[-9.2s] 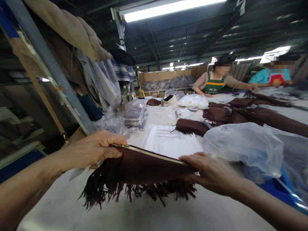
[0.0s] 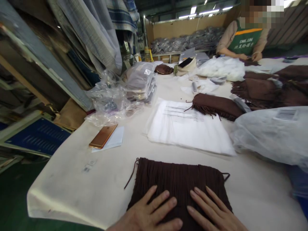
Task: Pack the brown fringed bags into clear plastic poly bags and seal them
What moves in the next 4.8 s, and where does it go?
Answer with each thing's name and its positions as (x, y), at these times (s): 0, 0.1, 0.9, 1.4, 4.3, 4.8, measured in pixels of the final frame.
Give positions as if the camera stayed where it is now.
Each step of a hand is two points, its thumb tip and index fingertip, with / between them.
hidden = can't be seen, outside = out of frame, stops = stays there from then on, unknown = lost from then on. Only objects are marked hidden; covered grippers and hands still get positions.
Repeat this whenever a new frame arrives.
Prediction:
brown fringed bag: (179, 191) (184, 189) (188, 202) (190, 205) (194, 210) (194, 210)
small plastic tassel sleeve: hidden hidden (121, 224) outside outside (240, 228)
left hand: (164, 222)/(181, 221) (165, 217)/(184, 212) outside/(118, 218) (82, 221)/(101, 205) outside/(293, 222) outside/(225, 220)
right hand: (202, 229)/(188, 210) (203, 230)/(191, 200) (203, 222)/(193, 196) (204, 227)/(193, 196) outside outside

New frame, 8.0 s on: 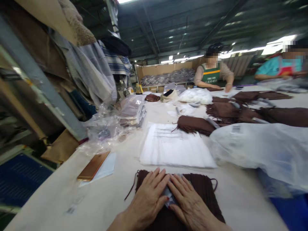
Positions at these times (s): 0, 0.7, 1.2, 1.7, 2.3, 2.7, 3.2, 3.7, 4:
brown fringed bag: (176, 202) (173, 193) (173, 177) stops
small plastic tassel sleeve: (170, 192) (182, 192) (174, 175) stops
left hand: (160, 196)/(167, 178) (168, 205)/(173, 183) (158, 166)/(161, 156) (163, 160)/(162, 153) (160, 152)/(159, 155) (170, 152)/(167, 154) (172, 152)/(171, 155) (135, 154)/(141, 155) (136, 150)/(138, 150)

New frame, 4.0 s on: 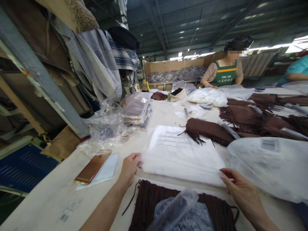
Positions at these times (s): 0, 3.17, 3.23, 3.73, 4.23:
brown fringed bag: (182, 212) (185, 224) (184, 213) (185, 210) (185, 209)
small plastic tassel sleeve: (182, 213) (182, 211) (183, 202) (186, 202) (189, 201)
clear poly bag with printed text: (182, 155) (186, 177) (187, 172) (197, 179) (200, 182)
left hand: (140, 156)/(141, 156) (128, 219)/(130, 219) (125, 210)/(127, 206) outside outside

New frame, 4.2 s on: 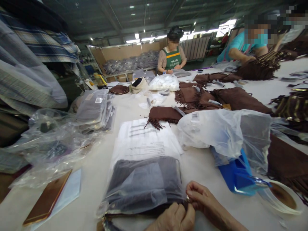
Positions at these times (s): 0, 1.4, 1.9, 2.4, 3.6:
brown fringed bag: (144, 187) (146, 189) (140, 184) (133, 184) (144, 168)
clear poly bag with printed text: (145, 166) (148, 163) (139, 164) (132, 164) (133, 159)
left hand: (192, 222)/(191, 213) (135, 225)/(139, 215) (95, 222)/(103, 209) (106, 211)/(107, 210) (102, 225)/(113, 227)

